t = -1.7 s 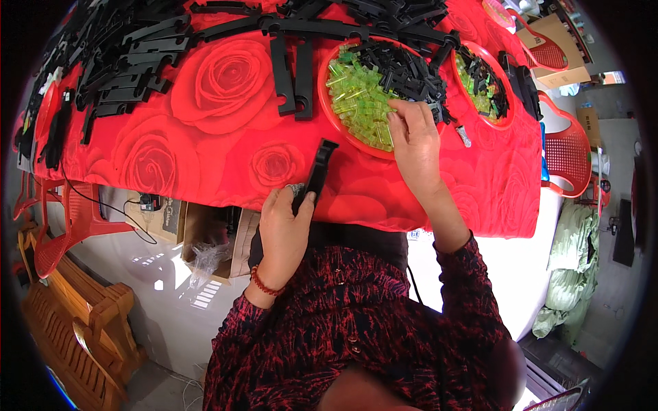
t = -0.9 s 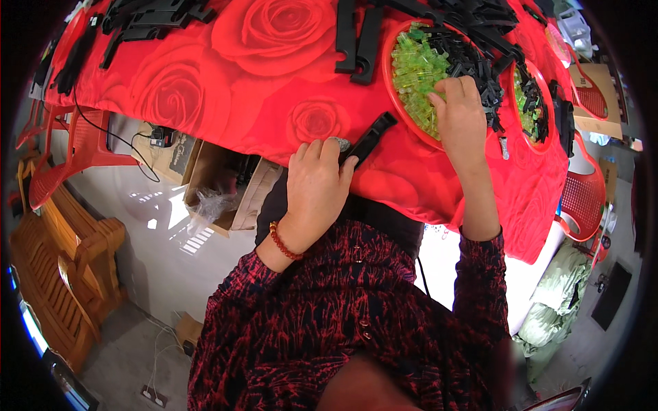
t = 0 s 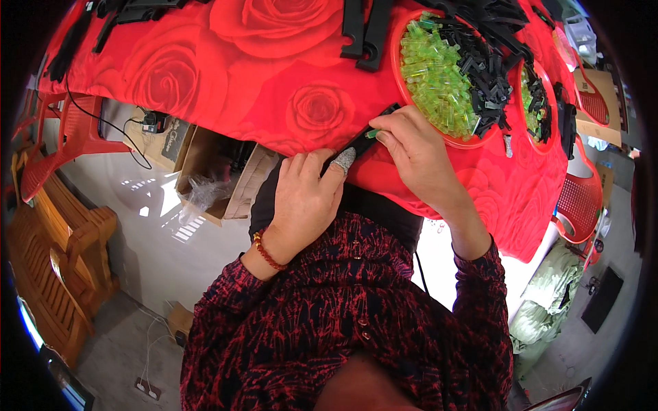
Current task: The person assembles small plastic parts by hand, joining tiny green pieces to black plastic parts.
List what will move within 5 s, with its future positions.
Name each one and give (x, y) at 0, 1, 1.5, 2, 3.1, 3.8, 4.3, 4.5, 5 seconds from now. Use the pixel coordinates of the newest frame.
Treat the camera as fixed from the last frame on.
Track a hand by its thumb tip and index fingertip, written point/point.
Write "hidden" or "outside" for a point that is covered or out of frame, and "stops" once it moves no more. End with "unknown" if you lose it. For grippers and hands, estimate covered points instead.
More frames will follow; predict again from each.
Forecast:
long black plastic bar: (352, 147) (351, 145) (356, 147) (355, 145) (374, 161) (381, 213) (368, 211) (360, 213) (358, 210)
left hand: (337, 179)/(337, 167) (335, 178)/(338, 169) (337, 180)/(337, 176) (339, 175)/(333, 163) (347, 195)/(330, 141) (367, 222)/(371, 214) (360, 219)/(353, 216) (358, 220)/(342, 217) (357, 219)/(341, 215)
right hand: (381, 137)/(381, 126) (369, 138)/(372, 133) (366, 143)/(374, 140) (372, 133)/(375, 129) (454, 99)/(455, 82) (424, 171)/(403, 140) (397, 222)/(383, 216) (389, 228)/(378, 218) (373, 230)/(371, 219)

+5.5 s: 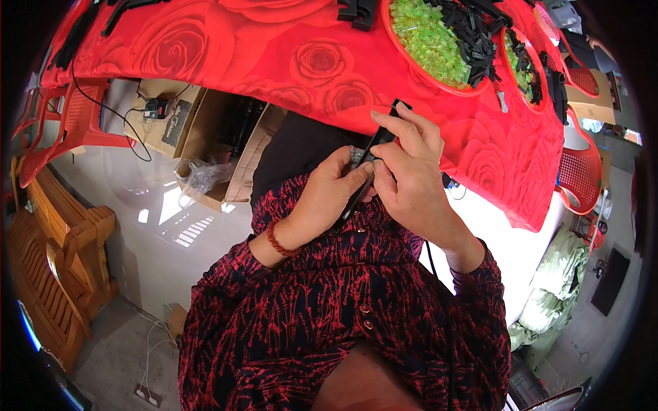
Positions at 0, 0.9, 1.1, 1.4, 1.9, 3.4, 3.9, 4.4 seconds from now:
long black plastic bar: (370, 160) (378, 157) (379, 159) (379, 161) (385, 171) (377, 134) (352, 105) (350, 94)
left hand: (369, 164)/(368, 168) (371, 162)/(368, 162) (372, 166)/(366, 169) (375, 169)/(367, 171) (379, 174)/(373, 177) (363, 145)/(366, 147) (345, 114)/(331, 114) (344, 104)/(330, 92)
right hand: (384, 166)/(383, 157) (391, 177)/(383, 158) (425, 137)/(428, 97) (426, 85)/(400, 75) (435, 100)/(415, 87) (424, 64)/(398, 63) (448, 46)/(447, 37) (441, 49)/(440, 36)

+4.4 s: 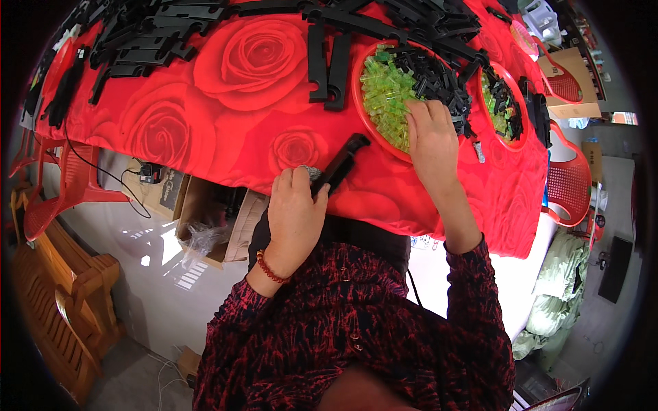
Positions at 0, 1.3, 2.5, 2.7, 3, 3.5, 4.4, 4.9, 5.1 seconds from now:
left hand: (321, 189)/(308, 180) (315, 213)/(315, 202) (316, 212)/(316, 205) (315, 212)/(315, 205) (317, 209)/(315, 204) (317, 210)/(316, 204) (315, 207)/(310, 199) stops
right hand: (413, 119)/(411, 106) (345, 170)/(343, 160) (341, 175)/(341, 167) (342, 174)/(338, 165) (344, 171)/(342, 163) (343, 170)/(342, 163) (353, 173)/(353, 162) (349, 174)/(340, 165) (347, 175)/(338, 166)

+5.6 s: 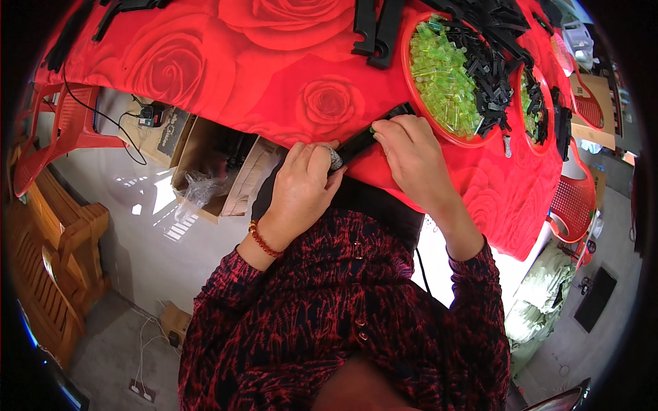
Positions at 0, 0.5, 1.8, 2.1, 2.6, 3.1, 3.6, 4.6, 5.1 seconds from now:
long black plastic bar: (355, 146) (355, 146) (365, 153) (374, 156) (373, 145) (367, 134) (348, 136) (371, 163) (366, 169)
tiny green piece: (372, 129) (456, 97) hidden hidden hidden hidden hidden hidden hidden
left hand: (338, 170)/(333, 153) (342, 174)/(326, 152) (347, 153)/(340, 143) (350, 148)/(349, 138) (330, 141)/(310, 103) (367, 146)/(374, 140) (346, 145)/(336, 148) (368, 171)/(362, 178) (365, 174)/(362, 176)
right hand: (381, 140)/(379, 130) (456, 102)/(460, 94) (388, 150)/(389, 112) (392, 179)/(397, 151) (396, 181)/(408, 157) (384, 184)/(400, 158) (354, 230)/(369, 169) (415, 106)/(389, 92) (418, 121)/(389, 102)

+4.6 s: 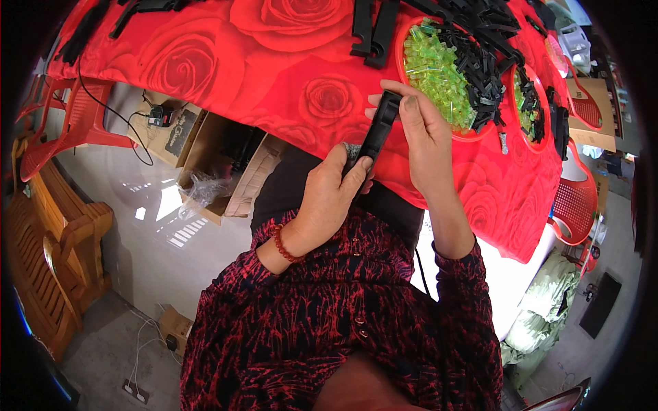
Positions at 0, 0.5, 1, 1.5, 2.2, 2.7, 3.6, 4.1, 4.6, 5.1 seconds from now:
long black plastic bar: (369, 152) (364, 158) (370, 160) (377, 152) (378, 154) (370, 146) (378, 98) (358, 109) (391, 136) (395, 150)
left hand: (367, 161)/(362, 170) (364, 165)/(361, 168) (371, 162)/(374, 160) (356, 178)/(374, 154) (372, 166)/(364, 170) (354, 152)/(342, 154) (349, 121)/(337, 109) (359, 120)/(361, 121) (379, 149)/(364, 152) (389, 155)/(391, 164)
right hand: (408, 96)/(384, 86) (411, 109)/(385, 95) (423, 98)/(399, 91) (443, 102)/(420, 88) (439, 112)/(415, 92) (431, 118)/(414, 98) (421, 143)/(415, 128) (378, 170)/(378, 146) (446, 118)/(437, 97) (451, 96)/(415, 77)

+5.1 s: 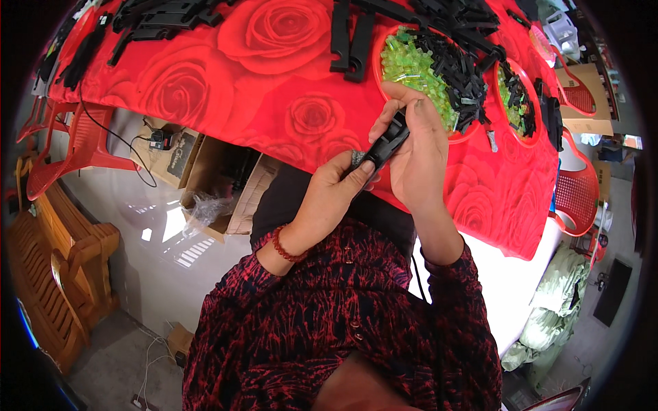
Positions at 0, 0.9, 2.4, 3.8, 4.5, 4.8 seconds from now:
long black plastic bar: (374, 159) (377, 177) (350, 158) (346, 167) stops
left hand: (371, 164)/(375, 173) (374, 182)/(376, 188) (338, 164)/(347, 161) (329, 165)/(337, 158) stops
right hand: (420, 100)/(385, 86) (414, 120)/(387, 105) (356, 185)/(367, 154) (351, 189)/(360, 161) stops

